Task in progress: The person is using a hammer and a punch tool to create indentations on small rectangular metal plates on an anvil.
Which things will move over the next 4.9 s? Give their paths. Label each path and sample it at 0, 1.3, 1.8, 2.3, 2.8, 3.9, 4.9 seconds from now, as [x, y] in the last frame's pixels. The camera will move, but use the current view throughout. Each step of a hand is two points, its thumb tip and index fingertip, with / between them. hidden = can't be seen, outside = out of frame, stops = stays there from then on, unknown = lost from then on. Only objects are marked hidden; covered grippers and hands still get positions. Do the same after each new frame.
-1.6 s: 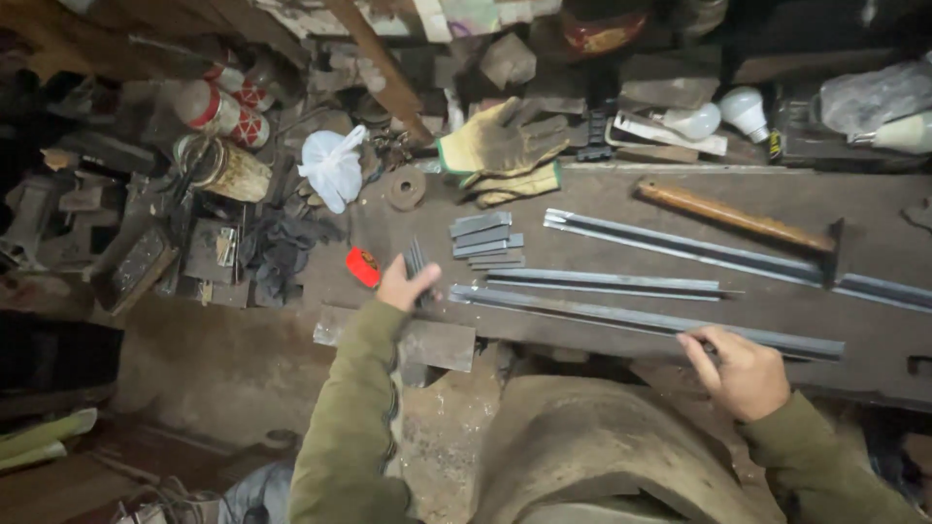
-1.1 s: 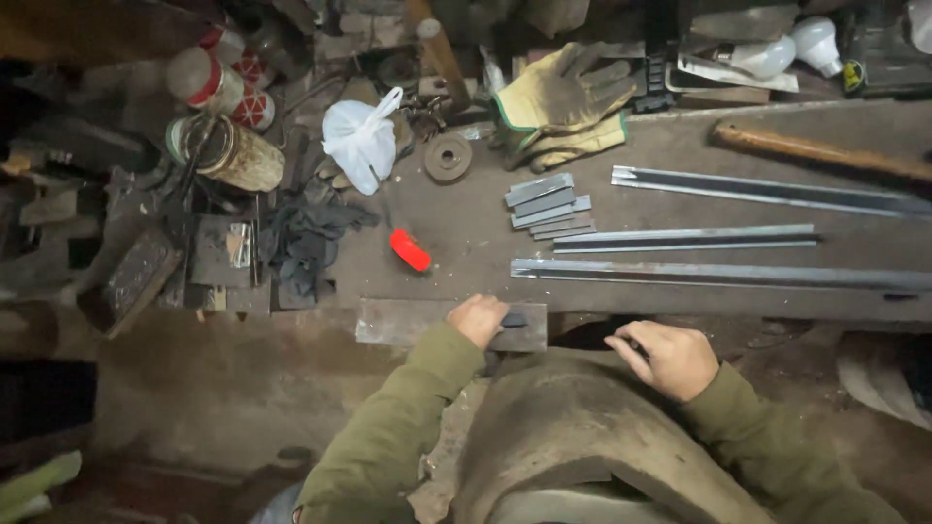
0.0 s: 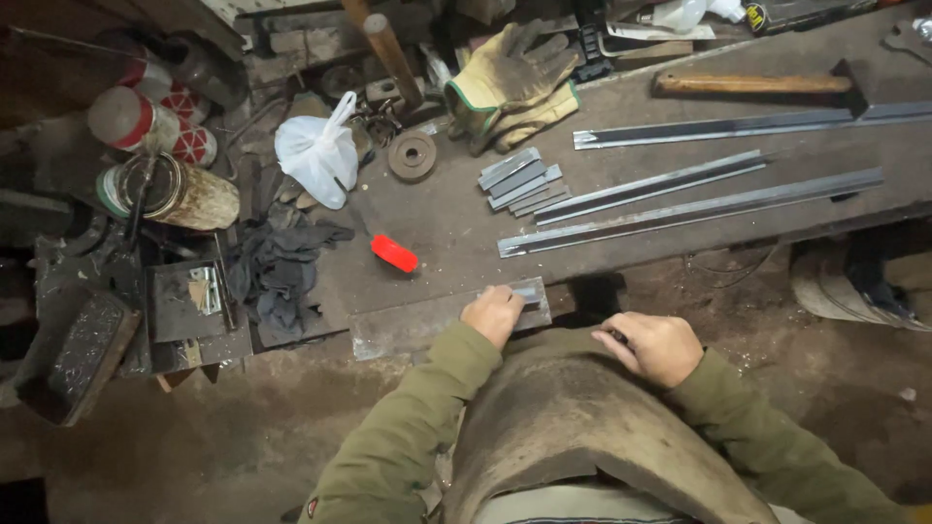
wooden-handled hammer: [772, 86] [772, 86] [772, 86] [772, 86] [772, 86] hidden [625, 303]
steel punch: [616, 336] [616, 309] [485, 312] [480, 308] [464, 302] [461, 302] [445, 333]
small rectangular metal plate: [524, 294] [496, 283] stops
small rectangular metal plate: [524, 298] [518, 307] [512, 315] [502, 297] stops
left hand: [512, 314]/[515, 308] [542, 343]/[534, 311] [489, 331]/[478, 316] [484, 320]/[473, 306] [473, 309]/[474, 317] [462, 300]/[477, 304] [458, 330]/[465, 331]
right hand: [597, 338]/[611, 333] [606, 310]/[591, 308] [534, 325]/[542, 308] [553, 308]/[557, 296] [599, 259]/[611, 250] unknown

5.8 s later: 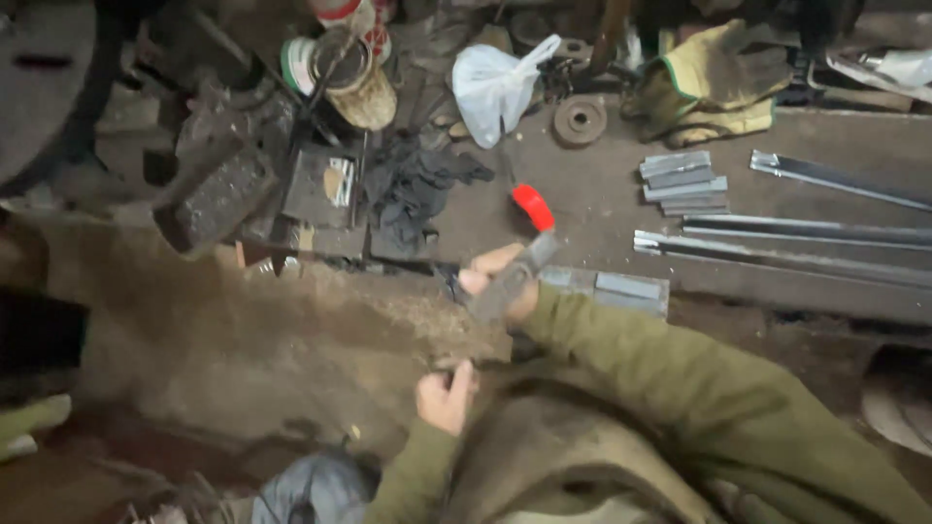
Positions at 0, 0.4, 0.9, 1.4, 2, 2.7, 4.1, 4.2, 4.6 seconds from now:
wooden-handled hammer: [510, 281] [800, 352] [691, 478] outside outside outside outside [712, 513] [770, 411]
steel punch: [450, 377] [505, 352] [619, 300] [620, 299] [629, 305] [632, 308] [642, 310] [643, 314] [645, 317]
left hand: [468, 367]/[474, 380] [517, 350]/[521, 351] [629, 303]/[628, 304] [630, 304]/[629, 301] [638, 309]/[636, 305] [642, 313]/[640, 309] [654, 317]/[648, 309] [652, 320]/[647, 313] [650, 323]/[646, 315]
right hand: [477, 302]/[506, 307] [723, 332]/[739, 347] [682, 486]/[692, 493] outside outside outside outside outside/[707, 521] [760, 456]/[784, 428]

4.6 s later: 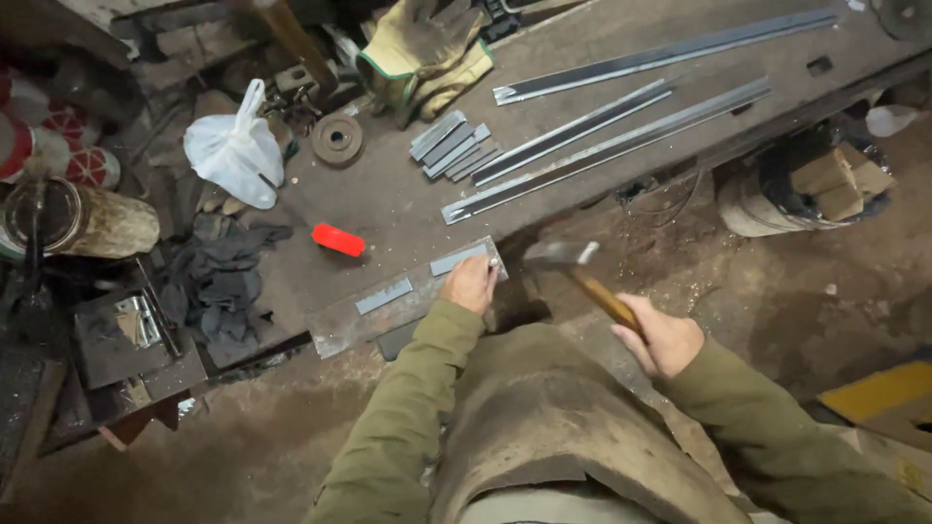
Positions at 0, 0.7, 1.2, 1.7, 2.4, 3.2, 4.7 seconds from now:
wooden-handled hammer: [599, 293] [574, 283] [631, 323] [612, 347] [613, 346] [547, 293] [603, 336]
steel punch: [491, 266] [493, 276] [402, 302] [424, 288] [424, 287] [444, 285] [460, 251]
left hand: [497, 269]/[491, 264] [496, 273]/[492, 265] [411, 295]/[415, 292] [432, 282]/[437, 282] [433, 282]/[437, 282] [454, 279]/[445, 278] [467, 250]/[466, 251]
right hand: [617, 330]/[621, 295] [590, 324]/[598, 302] [631, 345]/[641, 341] [622, 374]/[630, 361] [624, 372]/[633, 361] [569, 326]/[567, 292] [615, 366]/[622, 356]

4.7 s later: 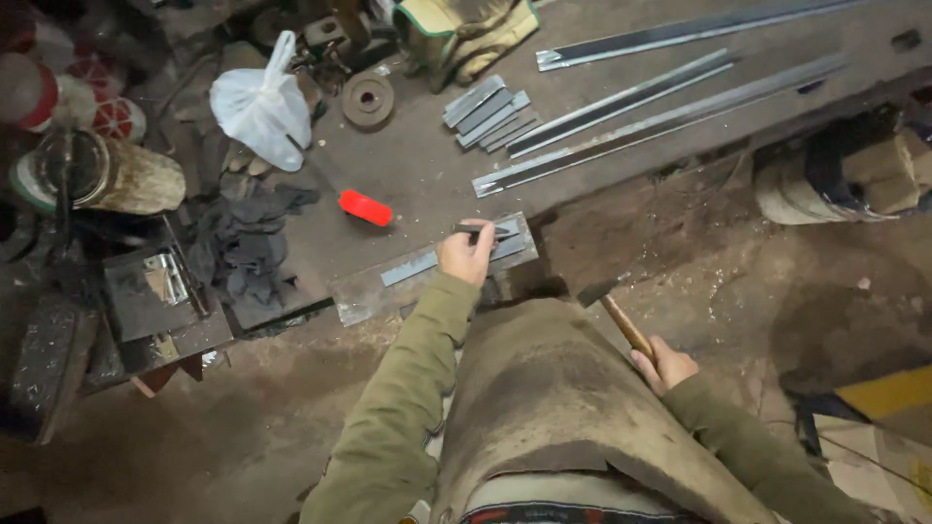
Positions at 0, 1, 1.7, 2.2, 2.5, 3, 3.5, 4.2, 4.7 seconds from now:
wooden-handled hammer: [623, 323] [621, 329] [626, 301] [574, 245] [575, 246] [650, 280] [616, 314] [609, 314] [508, 256]
steel punch: [482, 230] [483, 229] [489, 227] [511, 229] [508, 225] [420, 254] [439, 249] [439, 247] [458, 243]
left hand: [490, 229]/[489, 229] [493, 226]/[494, 230] [505, 226]/[499, 223] [515, 233]/[513, 224] [516, 232]/[511, 220] [431, 246]/[436, 243] [445, 242]/[452, 243] [448, 242]/[451, 242] [467, 244]/[458, 235]
right hand: [635, 355]/[642, 345] [632, 359]/[640, 352] [634, 338]/[643, 324] [602, 285]/[607, 258] [600, 284]/[613, 263] [649, 311]/[655, 303] [624, 344]/[629, 335] [619, 345]/[624, 332] [541, 285]/[547, 262]

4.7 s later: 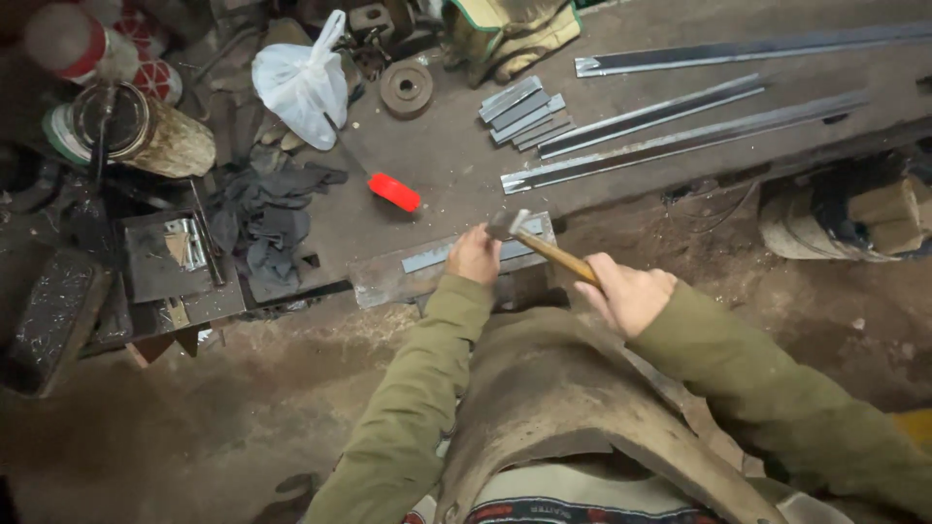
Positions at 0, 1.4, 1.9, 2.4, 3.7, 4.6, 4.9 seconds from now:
wooden-handled hammer: [553, 255] [578, 356] [579, 355] [577, 352] [555, 252] [567, 310] [565, 311]
steel punch: [488, 237] [425, 256] [428, 251] [427, 251] [421, 263] [374, 272] [374, 274]
left hand: [497, 239]/[489, 229] [436, 254]/[438, 253] [441, 248]/[443, 247] [439, 249]/[442, 247] [435, 254]/[433, 250] [387, 266]/[393, 265] [387, 267]/[393, 266]
right hand: [584, 287]/[593, 265] [600, 381]/[610, 367] [595, 378]/[603, 366] [591, 377]/[601, 363] [560, 296]/[570, 280] [571, 340]/[578, 332] [570, 341]/[578, 335]

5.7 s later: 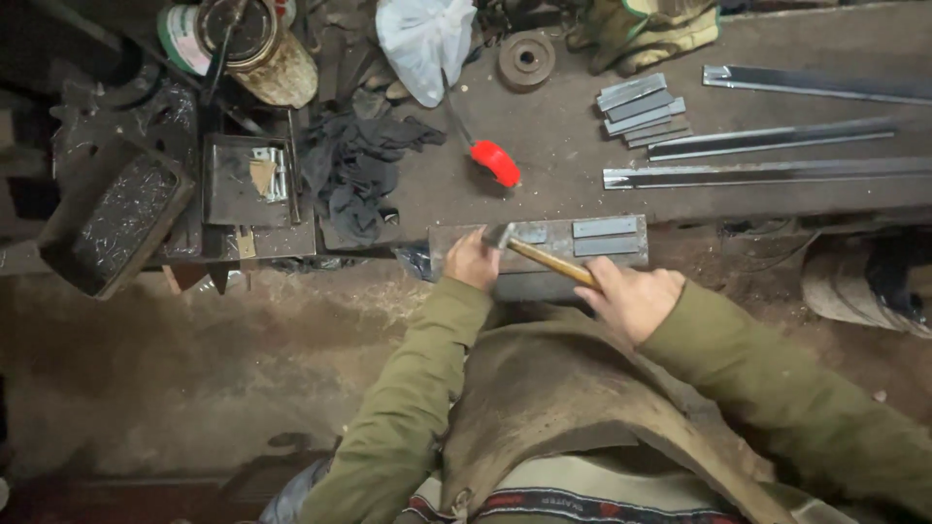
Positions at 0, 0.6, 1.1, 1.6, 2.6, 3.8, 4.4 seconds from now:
wooden-handled hammer: [548, 261] [636, 238] [722, 320] [761, 316] [796, 290] [766, 292] [768, 285]
steel punch: [485, 240] [457, 250] [518, 233] [612, 215] [619, 193] [661, 79] [634, 197]
small rectangular metal plate: [524, 234] [524, 234] [524, 229] [596, 226] [625, 212] [623, 80] [623, 80]
small rectangular metal plate: [604, 226] [604, 226] [604, 226] [618, 223] [639, 208] [623, 80] [623, 80]
small rectangular metal plate: [606, 245] [606, 245] [606, 245] [606, 245] [640, 213] [623, 82] [623, 82]
bunch of small metal plates: [638, 103] [638, 103] [638, 103] [638, 103] [638, 103] [649, 91] [618, 201]
left hand: [496, 244]/[490, 229] [474, 239]/[472, 231] [525, 236]/[527, 225] [611, 229]/[618, 218] [604, 221]/[623, 202] [657, 86]/[671, 68] [655, 179]/[639, 169]
right hand: [584, 296]/[597, 274] [638, 285]/[646, 272] [714, 350]/[716, 352] [755, 352]/[760, 344] [798, 320]/[794, 311] [766, 323]/[766, 319] [770, 315]/[769, 309]

